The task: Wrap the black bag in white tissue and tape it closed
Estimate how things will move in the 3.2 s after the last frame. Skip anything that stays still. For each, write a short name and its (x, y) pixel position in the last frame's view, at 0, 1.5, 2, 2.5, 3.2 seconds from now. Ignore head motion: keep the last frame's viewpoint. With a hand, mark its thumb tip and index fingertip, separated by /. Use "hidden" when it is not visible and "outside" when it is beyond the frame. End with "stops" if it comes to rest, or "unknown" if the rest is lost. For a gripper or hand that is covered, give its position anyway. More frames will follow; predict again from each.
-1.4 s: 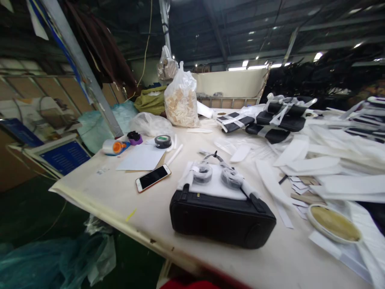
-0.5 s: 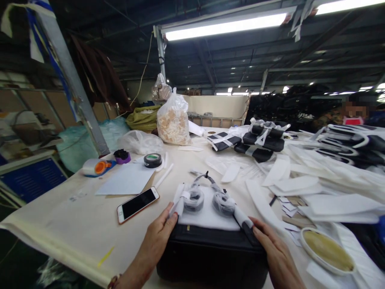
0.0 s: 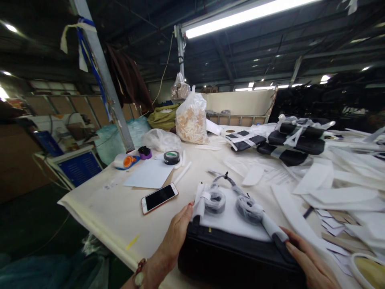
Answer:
left hand: (195, 203)/(199, 203) (206, 195)/(202, 200) (207, 200)/(202, 205) (207, 208)/(204, 204) (201, 200)/(199, 199)
right hand: (288, 238)/(278, 228) (258, 213)/(260, 223) (257, 220)/(259, 225) (265, 225)/(263, 223) (264, 225)/(262, 226)

